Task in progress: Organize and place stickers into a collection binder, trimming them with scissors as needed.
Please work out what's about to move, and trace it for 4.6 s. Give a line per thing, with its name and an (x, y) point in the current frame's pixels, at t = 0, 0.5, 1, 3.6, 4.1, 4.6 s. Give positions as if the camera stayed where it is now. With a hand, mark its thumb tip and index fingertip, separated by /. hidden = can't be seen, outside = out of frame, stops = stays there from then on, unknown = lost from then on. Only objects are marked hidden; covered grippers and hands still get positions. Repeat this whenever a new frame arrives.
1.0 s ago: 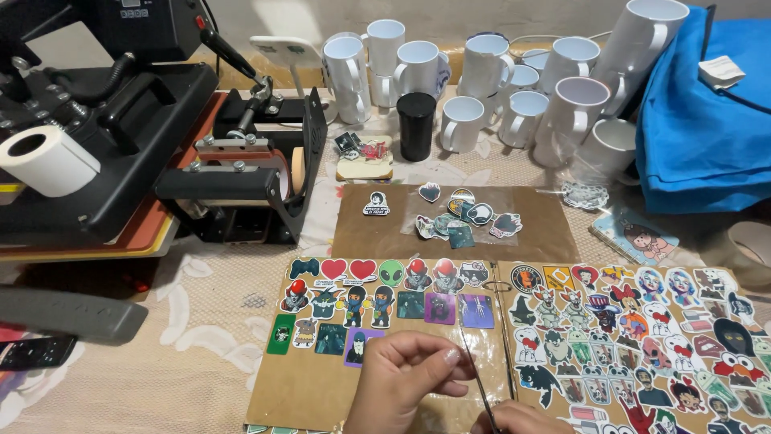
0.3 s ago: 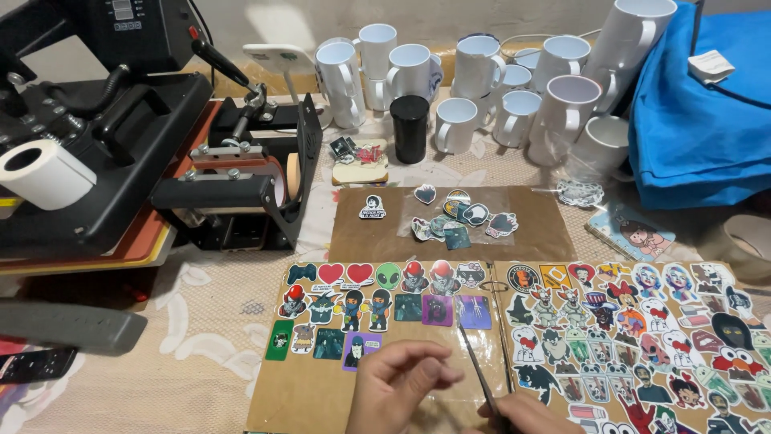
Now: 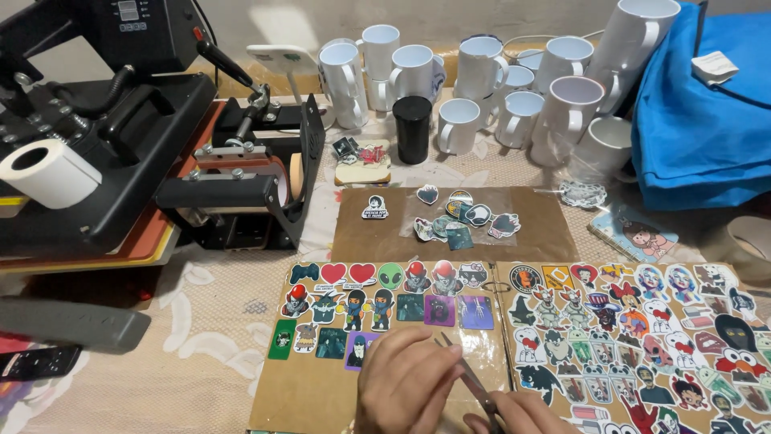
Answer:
black-handled scissors: (478, 391) (504, 368) (554, 206) (559, 223) stops
headphones sticker: (478, 215) (478, 215) (478, 215) (472, 426) (433, 416) (402, 359)
left hand: (454, 367)/(453, 354) (443, 354)/(429, 342) (364, 296)/(348, 268) unknown
right hand: (472, 408)/(484, 400) (508, 386)/(514, 349) (562, 231)/(568, 221) outside (479, 423)/(470, 413) (409, 344)/(408, 329)

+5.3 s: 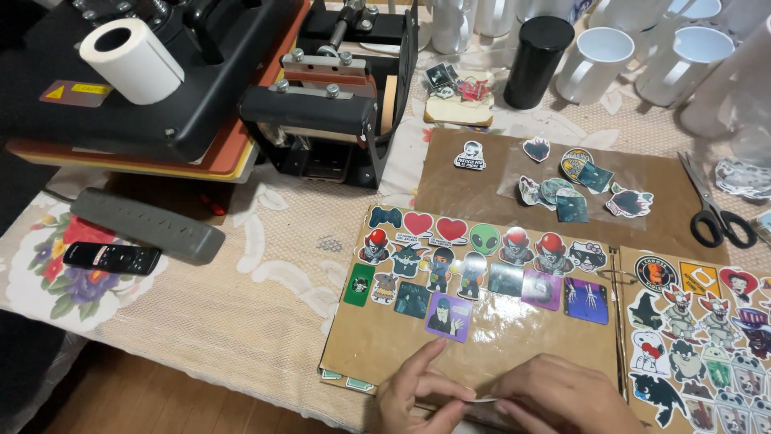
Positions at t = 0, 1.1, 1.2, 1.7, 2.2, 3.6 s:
black-handled scissors: (711, 210) (711, 210) (711, 210) (711, 210) (700, 210) (600, 382)
headphones sticker: (484, 400) (492, 313) (492, 312) (496, 308) (512, 318) (512, 318)
left hand: (463, 400)/(445, 334) (515, 409)/(483, 318) (519, 410)/(488, 317) (538, 398)/(505, 292) (441, 324)/(439, 301) (560, 412)/(561, 400)
right hand: (496, 405)/(497, 397) (494, 303)/(499, 285) (495, 302)/(499, 284) (555, 275)/(571, 246) (714, 236)/(718, 226) (538, 407)/(571, 404)

